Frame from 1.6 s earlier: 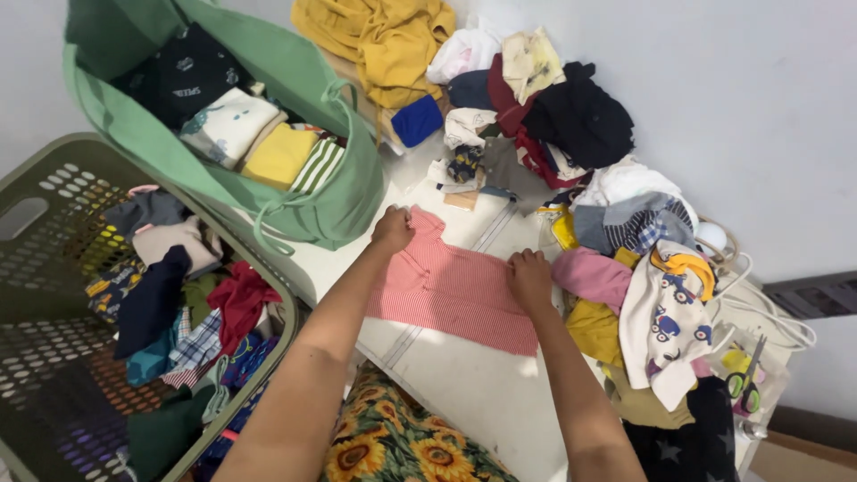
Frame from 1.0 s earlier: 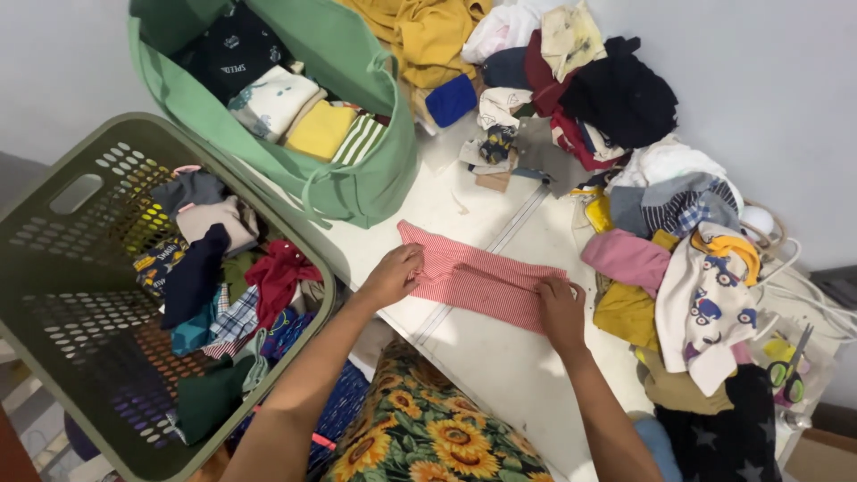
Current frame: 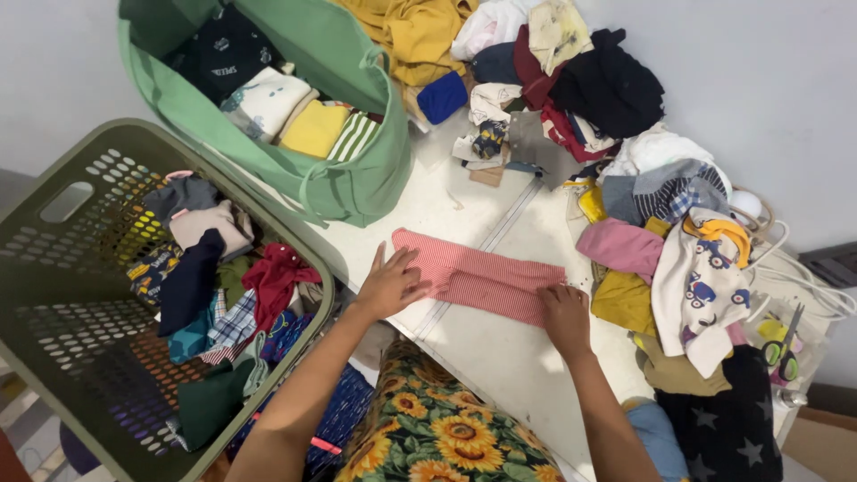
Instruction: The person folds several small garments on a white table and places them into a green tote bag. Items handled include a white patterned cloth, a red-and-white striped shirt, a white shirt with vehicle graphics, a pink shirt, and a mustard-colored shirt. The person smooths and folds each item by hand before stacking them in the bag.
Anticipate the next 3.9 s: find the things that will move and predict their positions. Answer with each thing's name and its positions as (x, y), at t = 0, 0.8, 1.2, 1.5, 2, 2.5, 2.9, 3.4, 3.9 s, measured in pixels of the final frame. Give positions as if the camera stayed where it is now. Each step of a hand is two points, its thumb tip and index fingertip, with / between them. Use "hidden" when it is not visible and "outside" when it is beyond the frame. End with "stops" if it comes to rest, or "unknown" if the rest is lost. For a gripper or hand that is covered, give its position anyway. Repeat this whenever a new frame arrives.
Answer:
red-and-white striped shirt: (485, 277) (476, 289) (475, 287) (478, 265) (500, 247) (501, 249) (513, 240) (519, 241) (520, 242)
left hand: (424, 292)/(412, 284) (443, 284)/(442, 247) (444, 285)/(440, 246) (447, 280)/(427, 245) (439, 281)/(428, 275) (438, 271)/(440, 276) (454, 243)/(474, 262) (482, 278)/(486, 261) (484, 281)/(488, 258)
right hand: (551, 301)/(540, 287) (498, 290)/(515, 261) (492, 311)/(493, 285) (492, 302)/(488, 277) (454, 304)/(460, 266) (447, 326)/(456, 273) (495, 276)/(485, 274) (501, 258)/(492, 259) (544, 261)/(539, 267)

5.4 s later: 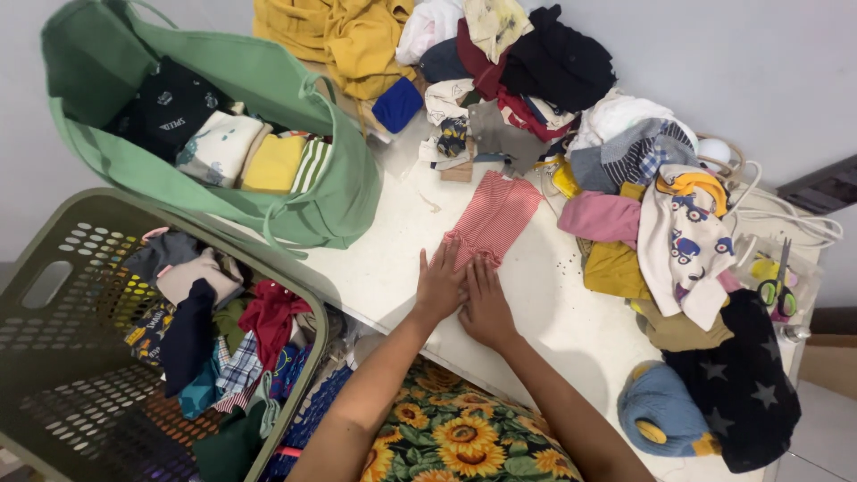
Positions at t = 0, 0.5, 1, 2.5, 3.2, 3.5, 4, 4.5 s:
red-and-white striped shirt: (490, 225) (484, 228) (482, 248) (480, 243) (487, 264) (479, 262) (466, 262) (465, 264)
left hand: (470, 292)/(472, 256) (443, 264)/(460, 242) (460, 292)/(457, 273) (463, 285)/(471, 249) (474, 268)/(458, 269) (472, 258)/(452, 259) (450, 268)/(435, 262) (471, 272)/(452, 267)
right hand: (466, 305)/(472, 262) (476, 288)/(480, 255) (493, 298)/(497, 276) (486, 290)/(486, 250) (495, 267)/(510, 252) (494, 252)/(513, 231) (460, 271)/(467, 238) (475, 267)/(485, 243)

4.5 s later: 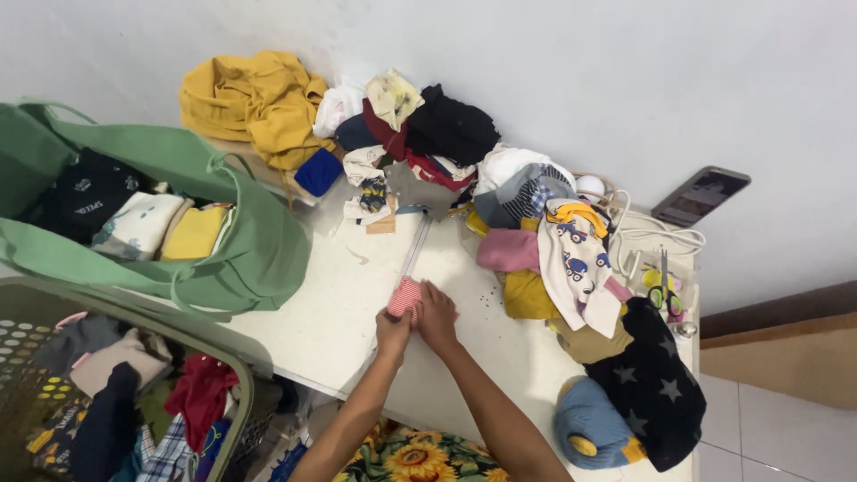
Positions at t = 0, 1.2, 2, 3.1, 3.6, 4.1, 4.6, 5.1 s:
red-and-white striped shirt: (406, 299) (426, 313) (497, 277) (134, 279) (185, 266) (154, 285) (162, 281) (155, 258)
left hand: (411, 305)/(394, 303) (418, 289)/(402, 260) (129, 343)/(119, 337) (87, 375)/(87, 359) (79, 368)/(79, 348) (75, 357)/(65, 346) (55, 362)/(48, 351) (58, 357)/(56, 347)
right hand: (414, 299)/(421, 276) (431, 300)/(423, 288) (507, 266)/(496, 262) (167, 254)/(140, 255) (163, 288)/(167, 272) (165, 293)/(160, 243) (169, 305)/(170, 243) (149, 275)/(147, 216)

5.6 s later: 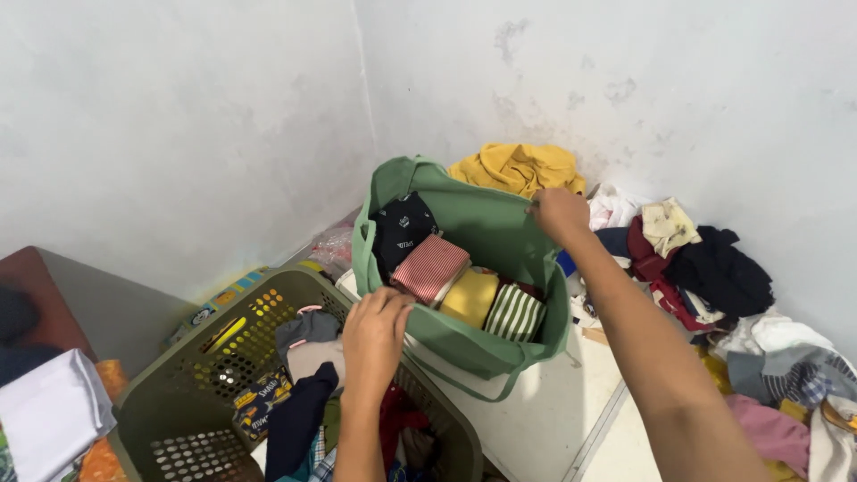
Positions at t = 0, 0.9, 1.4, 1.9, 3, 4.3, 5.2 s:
white vehicle-print shirt with yellow trim: (837, 442) (837, 442) (837, 442) outside outside outside (615, 372)
left hand: (410, 309)/(408, 299) (457, 258)/(451, 260) (626, 349)/(617, 344) (706, 479)/(698, 474) outside (622, 422)/(618, 411) (585, 399)/(583, 370)
right hand: (528, 211)/(537, 207) (627, 222)/(623, 219) (752, 400)/(739, 403) outside outside outside (602, 397)/(606, 370)

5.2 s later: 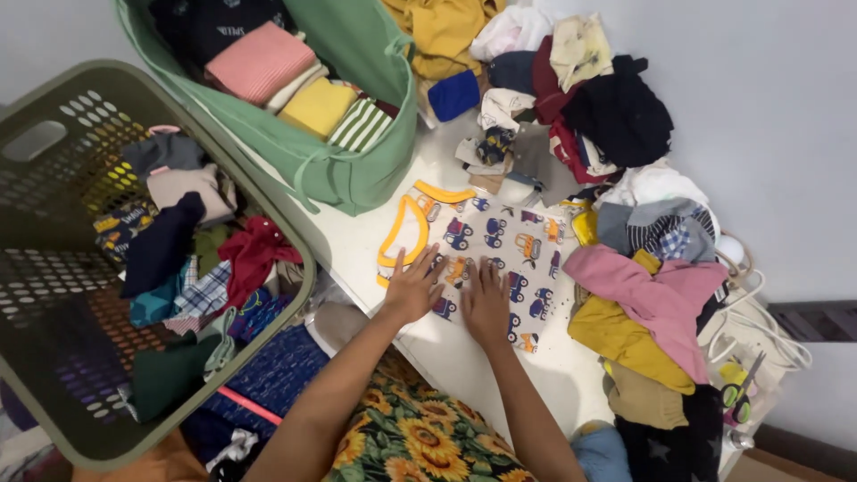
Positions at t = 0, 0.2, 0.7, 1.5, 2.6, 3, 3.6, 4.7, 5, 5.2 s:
white vehicle-print shirt with yellow trim: (479, 261) (467, 248) (471, 255) (472, 268) (455, 284) (458, 277) (456, 284) (454, 265) stops
left hand: (444, 288)/(448, 259) (436, 285)/(435, 254) (455, 251)/(461, 224) (469, 248)/(472, 215) (405, 286)/(411, 259) (365, 327)/(377, 298) (360, 313)/(364, 301) (435, 304)/(438, 293) (433, 304)/(426, 280) (432, 303)/(428, 275)
right hand: (463, 286)/(472, 259) (491, 289)/(507, 264) (459, 242)/(465, 217) (483, 243)/(492, 215) (500, 299)/(508, 272) (495, 364)/(503, 329) (520, 361)/(519, 349) (447, 279)/(451, 255) (447, 284)/(455, 257) (457, 288)/(473, 259)

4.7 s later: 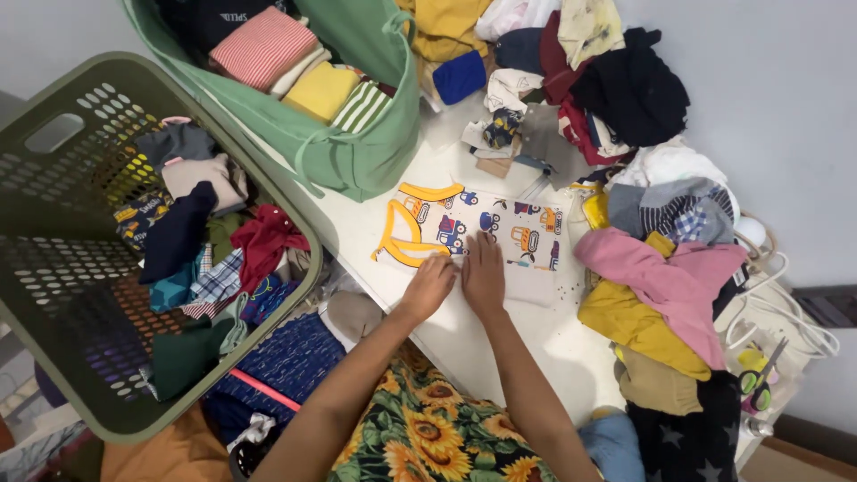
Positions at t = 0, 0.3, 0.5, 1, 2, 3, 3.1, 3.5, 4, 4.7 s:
white vehicle-print shirt with yellow trim: (473, 241) (470, 243) (470, 245) (473, 246) (467, 252) (477, 263) (477, 264) (480, 266) (466, 257) (469, 259)
left hand: (454, 280)/(457, 270) (453, 280)/(445, 257) (452, 279)/(448, 253) (454, 286)/(451, 249) (412, 200)/(419, 178) (403, 233)/(415, 223) (402, 233)/(414, 223) (410, 241)/(409, 226) (453, 265)/(454, 231) (423, 267)/(405, 217)
right hand: (466, 256)/(470, 233) (466, 261)/(474, 235) (475, 265)/(491, 237) (501, 270)/(516, 243) (529, 221)/(535, 200) (544, 285)/(541, 274) (545, 286)/(541, 275) (548, 284)/(544, 272) (459, 253)/(466, 225) (502, 275)/(517, 247)

